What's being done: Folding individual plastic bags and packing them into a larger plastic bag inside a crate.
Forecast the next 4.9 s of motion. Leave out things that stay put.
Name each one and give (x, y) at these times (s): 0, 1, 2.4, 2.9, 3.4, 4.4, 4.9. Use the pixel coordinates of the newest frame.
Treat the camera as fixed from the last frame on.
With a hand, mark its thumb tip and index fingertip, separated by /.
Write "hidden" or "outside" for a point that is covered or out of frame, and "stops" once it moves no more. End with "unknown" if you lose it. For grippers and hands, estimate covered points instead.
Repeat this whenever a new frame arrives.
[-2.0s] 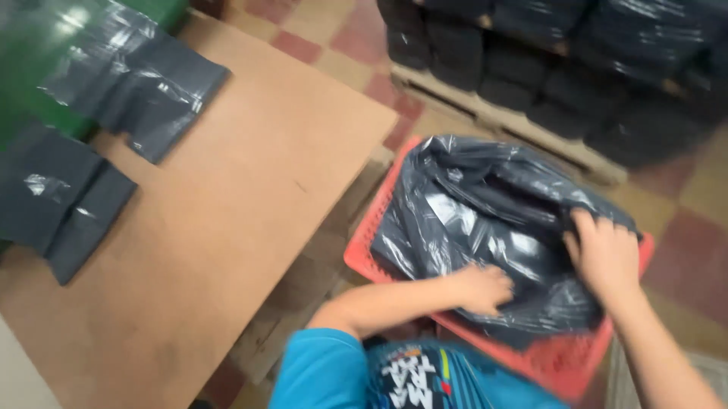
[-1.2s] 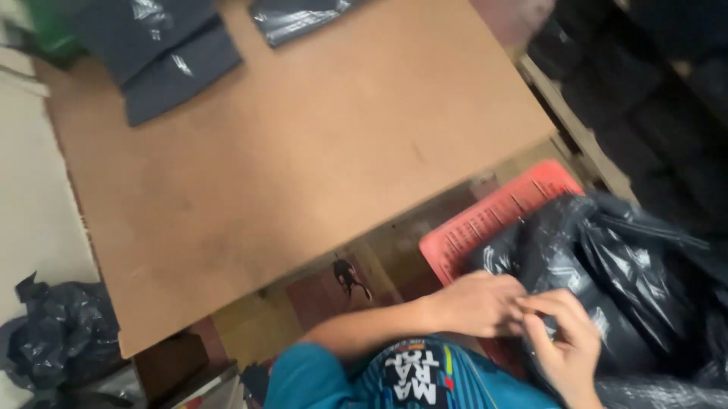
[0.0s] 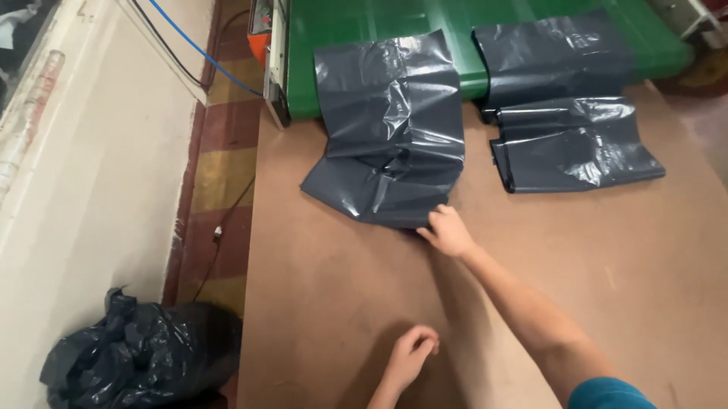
dark gray plastic bag: (389, 131) (425, 275) (428, 284) (416, 230) (432, 284) outside (418, 268)
left hand: (430, 341)/(437, 339) (401, 367)/(410, 355) (434, 246)/(417, 220) (404, 150)/(407, 130) (367, 349)/(368, 371) outside (342, 249)/(326, 247)
right hand: (418, 231)/(432, 227) (463, 345)/(468, 334) unknown

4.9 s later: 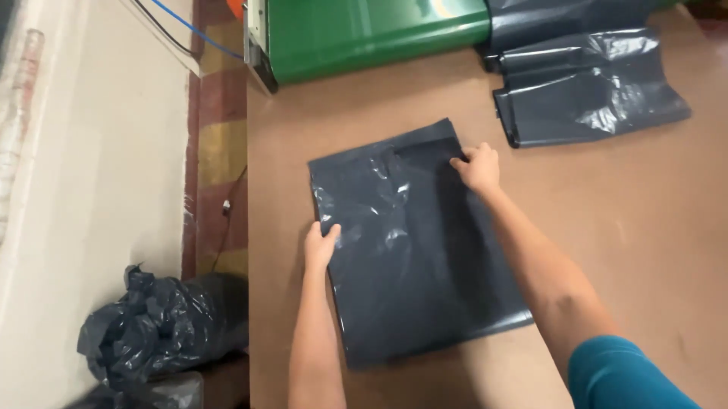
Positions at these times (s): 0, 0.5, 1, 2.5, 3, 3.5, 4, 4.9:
dark gray plastic bag: (415, 244) (415, 243) (417, 237) (427, 274) (426, 309) (422, 320) (377, 309) (377, 309)
dark gray plastic bag: (586, 74) (586, 74) (586, 74) (586, 74) (586, 74) (586, 74) (586, 74) (569, 95)
left hand: (338, 227)/(323, 225) (336, 223)/(329, 226) (381, 218)/(376, 217) (396, 315)/(369, 288) (349, 293)/(391, 286) (340, 315)/(335, 305) (414, 230)/(402, 210) (513, 208)/(505, 197)
right hand: (454, 161)/(461, 161) (446, 153)/(466, 139) (430, 145)/(440, 135) (478, 269)/(492, 235) (471, 296)/(466, 287) (502, 361)/(487, 342) (666, 177)/(685, 162) (666, 199)/(675, 187)

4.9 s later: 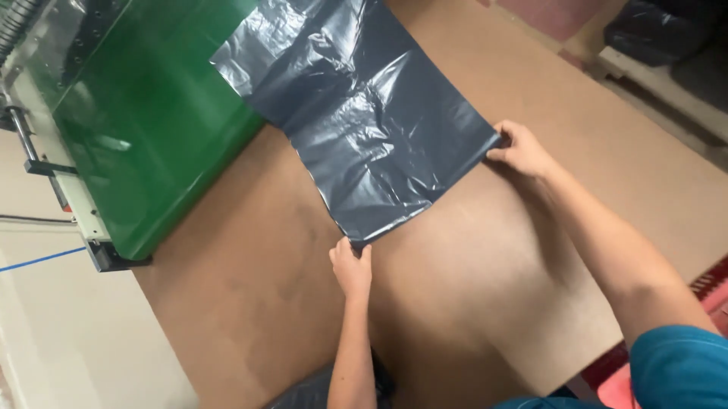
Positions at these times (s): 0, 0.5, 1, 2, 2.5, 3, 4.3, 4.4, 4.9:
dark gray plastic bag: (358, 114) (427, 183) (439, 214) (485, 270) (440, 187) (431, 196) (424, 188) (424, 188) (429, 179)
left hand: (369, 250)/(356, 245) (407, 353)/(394, 359) (423, 344)/(395, 330) outside (378, 252)/(390, 250) (397, 156)/(398, 145) (332, 162)/(326, 163) (339, 161)/(318, 158) (363, 168)/(416, 158)
right hand: (488, 155)/(489, 140) (592, 263)/(599, 260) (614, 284)/(597, 270) outside (553, 181)/(538, 179) (515, 179)/(512, 182) (452, 92)/(466, 61) (447, 93)/(468, 62) (437, 98)/(448, 85)

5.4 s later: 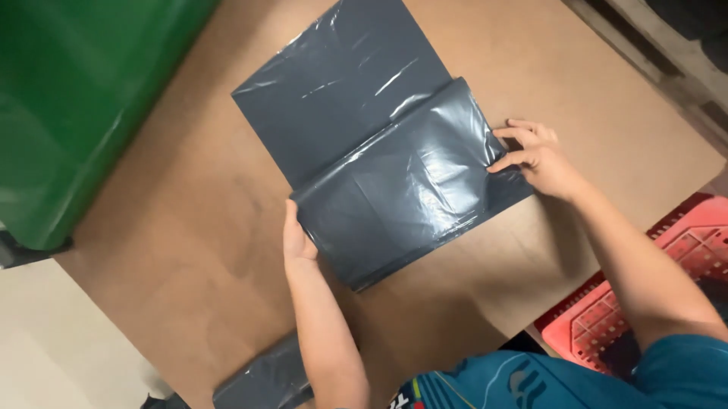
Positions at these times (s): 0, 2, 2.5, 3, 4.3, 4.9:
dark gray plastic bag: (384, 148) (424, 214) (434, 237) (438, 264) outside outside
left hand: (289, 201)/(312, 192) (405, 238)/(384, 212) (346, 250)/(337, 254) (344, 257)/(325, 247) outside outside
right hand: (506, 163)/(495, 170) (456, 205)/(455, 200) (518, 228)/(529, 216) (519, 258)/(546, 239) outside outside

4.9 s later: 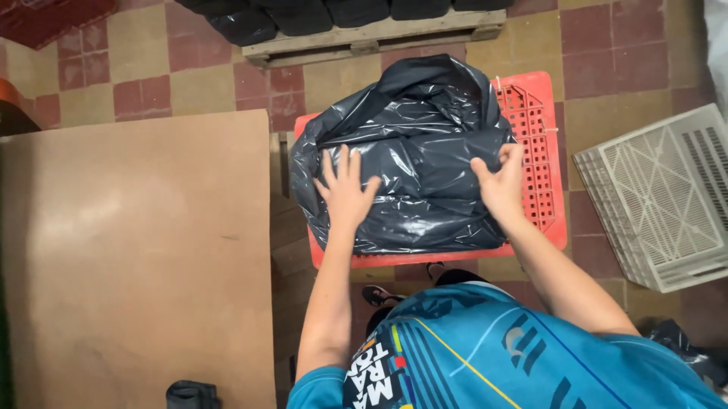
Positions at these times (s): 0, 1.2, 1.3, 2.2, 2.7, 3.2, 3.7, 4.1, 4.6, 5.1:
large black plastic packing bag: (404, 148) (416, 171) (416, 170) (440, 135) (440, 135) (440, 135) (424, 192) (432, 153) (414, 167) (409, 172)
dark gray plastic bag: (192, 396) (192, 396) (192, 396) outside outside outside (353, 210) (441, 196) (410, 212) (410, 224)
dark gray plastic bag: (415, 168) (408, 165) (406, 171) hidden hidden hidden hidden (400, 178) stops
left hand: (372, 177)/(350, 150) (476, 120)/(466, 134) (484, 130)/(476, 136) outside (203, 406)/(187, 385) outside (366, 236)/(351, 199) (375, 257)/(379, 217) (343, 270)/(336, 266) (349, 270)/(347, 275)
right hand: (478, 159)/(500, 152) (515, 213)/(514, 163) (518, 211)/(518, 166) outside/(252, 405) (211, 405)/(221, 375) outside (373, 200)/(370, 158) (440, 179)/(453, 172) (385, 198)/(384, 194) (356, 218)/(355, 204)

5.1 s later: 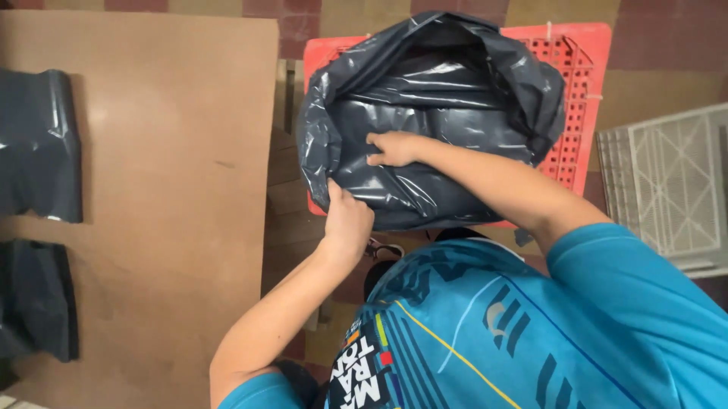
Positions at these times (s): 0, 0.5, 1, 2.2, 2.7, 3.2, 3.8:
large black plastic packing bag: (430, 123) (425, 117) (409, 120) (430, 122) (432, 118) (452, 93) (450, 119)
dark gray plastic bag: (427, 176) (436, 181) (447, 188) (427, 174) (425, 163) (425, 163) hidden
left hand: (355, 215)/(352, 220) (451, 209)/(440, 169) (461, 196)/(470, 171) (483, 183)/(474, 156) (479, 166)/(493, 156) (310, 184)/(314, 180) (398, 108)/(367, 57)
right hand: (369, 162)/(369, 146) (429, 150)/(440, 135) (514, 164)/(495, 159) (540, 206)/(548, 210) (552, 193)/(538, 180) (579, 182)/(572, 184) (511, 110)/(537, 50)

